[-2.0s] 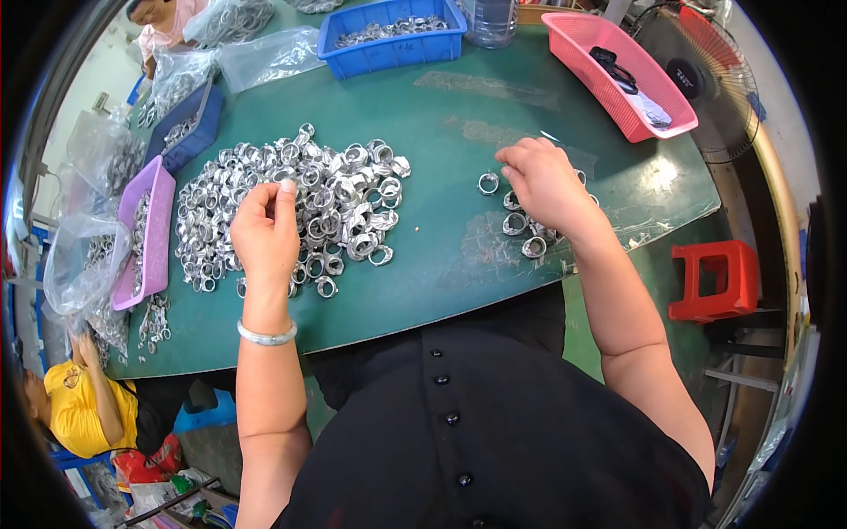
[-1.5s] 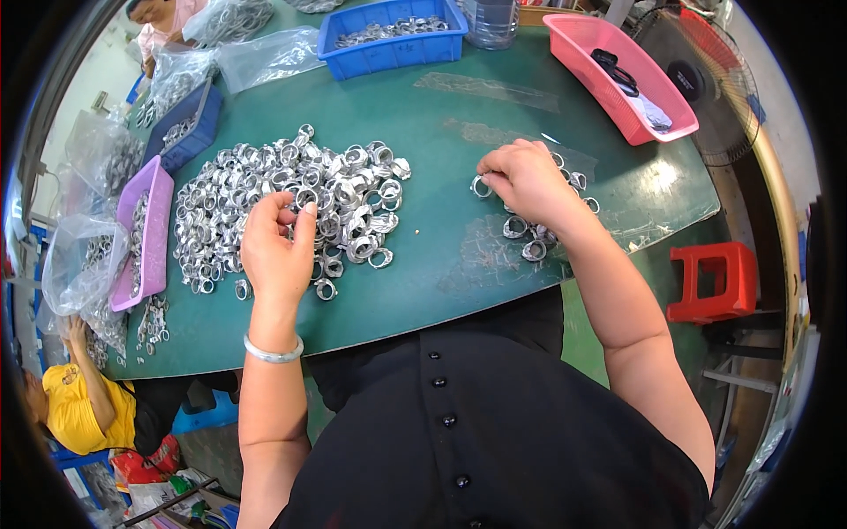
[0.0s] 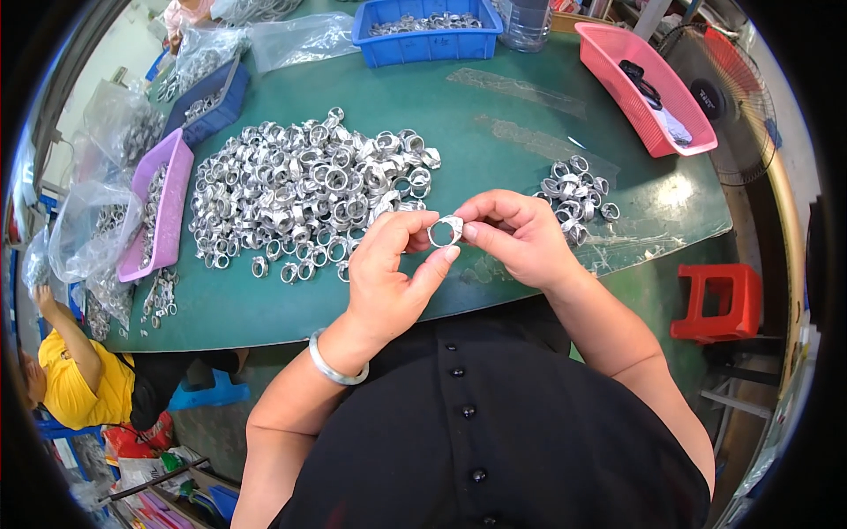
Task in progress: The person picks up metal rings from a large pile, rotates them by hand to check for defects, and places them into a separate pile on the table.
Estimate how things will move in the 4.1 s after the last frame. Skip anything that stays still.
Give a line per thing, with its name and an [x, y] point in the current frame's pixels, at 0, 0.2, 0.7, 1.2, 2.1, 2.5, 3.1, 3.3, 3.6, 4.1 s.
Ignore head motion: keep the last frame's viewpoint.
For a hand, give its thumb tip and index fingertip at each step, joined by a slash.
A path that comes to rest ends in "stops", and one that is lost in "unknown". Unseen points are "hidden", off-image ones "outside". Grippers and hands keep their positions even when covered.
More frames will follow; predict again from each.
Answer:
silver metal ring: [446, 231] [441, 230] [427, 244] [408, 262] hidden hidden hidden hidden hidden hidden
silver metal ring: hidden hidden hidden hidden hidden [497, 198] [495, 202] [472, 160] [434, 151] [455, 136]
left hand: [447, 253]/[435, 218] [438, 249]/[433, 215] [399, 241]/[435, 245] [384, 254]/[411, 260] [318, 168]/[301, 146] [352, 177]/[341, 145] [457, 185]/[458, 164] [449, 181]/[446, 157] [419, 149]/[418, 146] [460, 147]/[449, 112]
right hand: [468, 229]/[456, 218] [464, 232]/[452, 218] [467, 239]/[455, 221] [492, 247]/[486, 232] [551, 209]/[552, 174] [505, 198]/[512, 163] [504, 205]/[500, 181] [479, 172]/[477, 145] [439, 156]/[432, 130] [472, 128]/[464, 114]

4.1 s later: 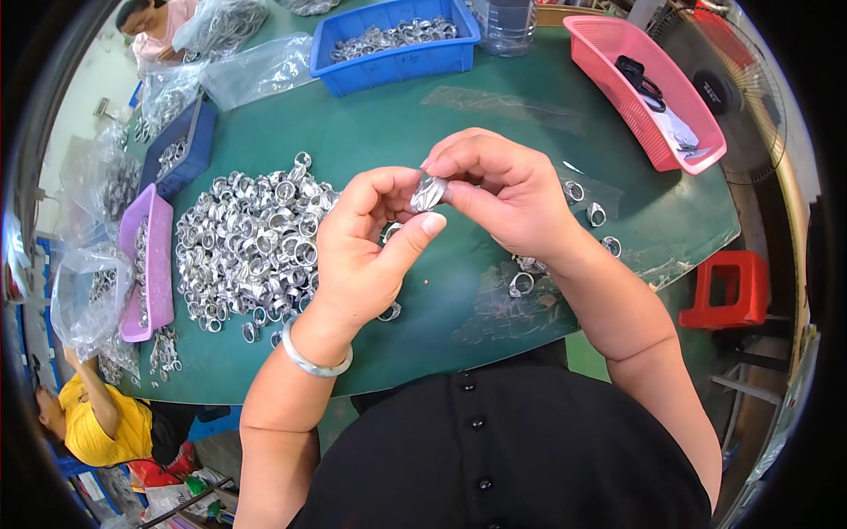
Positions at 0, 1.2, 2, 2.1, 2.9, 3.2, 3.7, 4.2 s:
silver metal ring: [427, 193] [428, 173] [426, 173] [427, 176] [359, 182] hidden hidden hidden
silver metal ring: hidden hidden hidden hidden hidden hidden [492, 230] [499, 185]
left hand: [432, 215]/[416, 171] [436, 193]/[419, 146] [421, 196]/[420, 154] [421, 198]/[421, 155] [350, 202]/[347, 175] [332, 234]/[328, 206] [358, 222]/[356, 196] [412, 244]/[418, 228]
right hand: [445, 188]/[434, 173] [441, 187]/[434, 156] [446, 185]/[439, 130] [448, 185]/[441, 132] [495, 180]/[483, 146] [523, 226]/[509, 207] [503, 242]/[494, 226] [501, 183]/[493, 169]

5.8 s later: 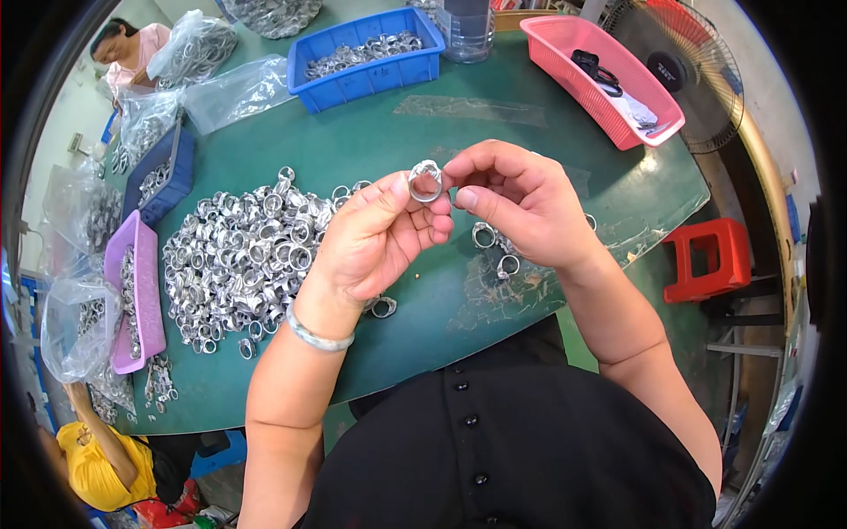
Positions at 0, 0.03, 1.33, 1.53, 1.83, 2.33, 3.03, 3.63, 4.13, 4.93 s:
silver metal ring: hidden hidden [483, 186] [486, 190] [456, 199] [444, 206] [442, 204] [440, 206] [446, 209] [441, 199]
left hand: [394, 173]/[434, 182] [393, 173]/[433, 183] [338, 211]/[323, 197] [347, 228]/[331, 206] [421, 230]/[403, 194] [446, 230]/[438, 199] [453, 235]/[439, 208] [455, 235]/[421, 213] [451, 235]/[428, 207] [442, 223]/[430, 187]
right hand: [463, 193]/[448, 173] [463, 194]/[447, 174] [490, 194]/[483, 178] [488, 191]/[485, 178] [473, 203]/[465, 187] [468, 213]/[459, 186] [466, 208]/[457, 184] [464, 205]/[451, 178] [468, 204]/[456, 172] [474, 206]/[464, 171]

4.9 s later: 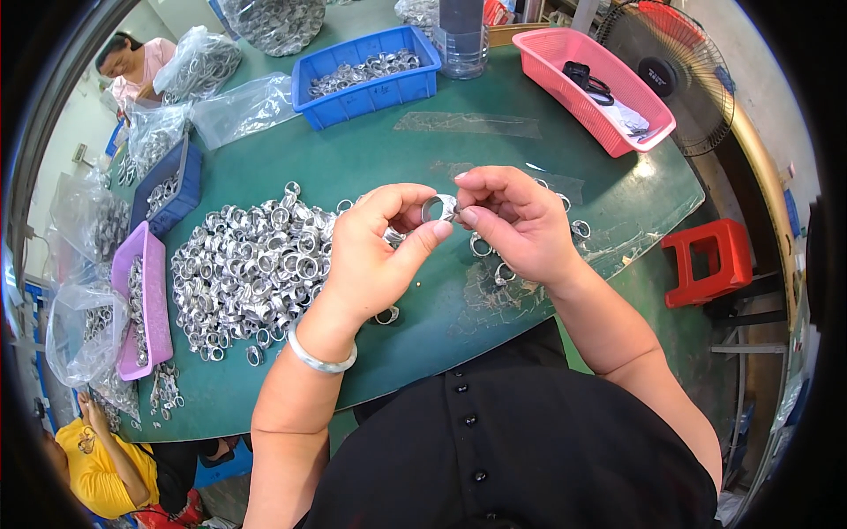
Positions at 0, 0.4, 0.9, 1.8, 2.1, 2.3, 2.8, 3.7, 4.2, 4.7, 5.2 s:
silver metal ring: [439, 209] [428, 199] [420, 194] [427, 192] [428, 193] [426, 194] [323, 201] hidden hidden hidden hidden
silver metal ring: hidden hidden hidden [482, 179] [482, 179] [482, 179] [482, 179] [437, 209] [443, 214] [444, 206] [443, 201]
left hand: [441, 231]/[429, 198] [418, 206]/[436, 191] [397, 199]/[438, 185] [402, 194]/[435, 194] [400, 190]/[436, 195] [391, 182]/[436, 193] [330, 205]/[314, 205] [447, 234]/[427, 223] [449, 236]/[434, 209] [449, 230]/[434, 197] [432, 218]/[435, 182]
right hand: [470, 215]/[459, 182] [479, 208]/[471, 176] [478, 210]/[468, 186] [467, 223]/[454, 194] [469, 219]/[455, 192] [483, 199]/[466, 176] [499, 175]/[487, 162] [457, 203]/[448, 194] [468, 210]/[461, 195] [469, 211]/[469, 180] [470, 215]/[470, 182]

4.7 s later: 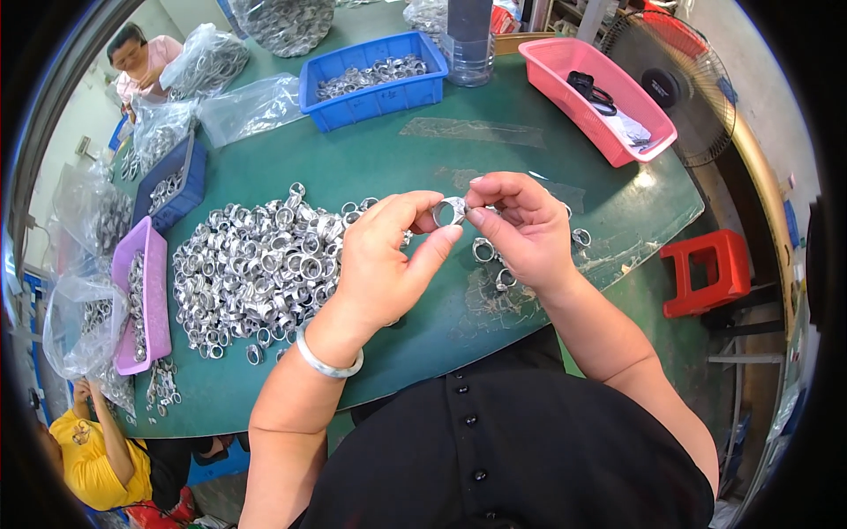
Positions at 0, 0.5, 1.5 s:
silver metal ring: [449, 212] [449, 206] [432, 200]
left hand: [452, 235]/[439, 202] [437, 223]/[441, 187] [404, 197]/[447, 200]

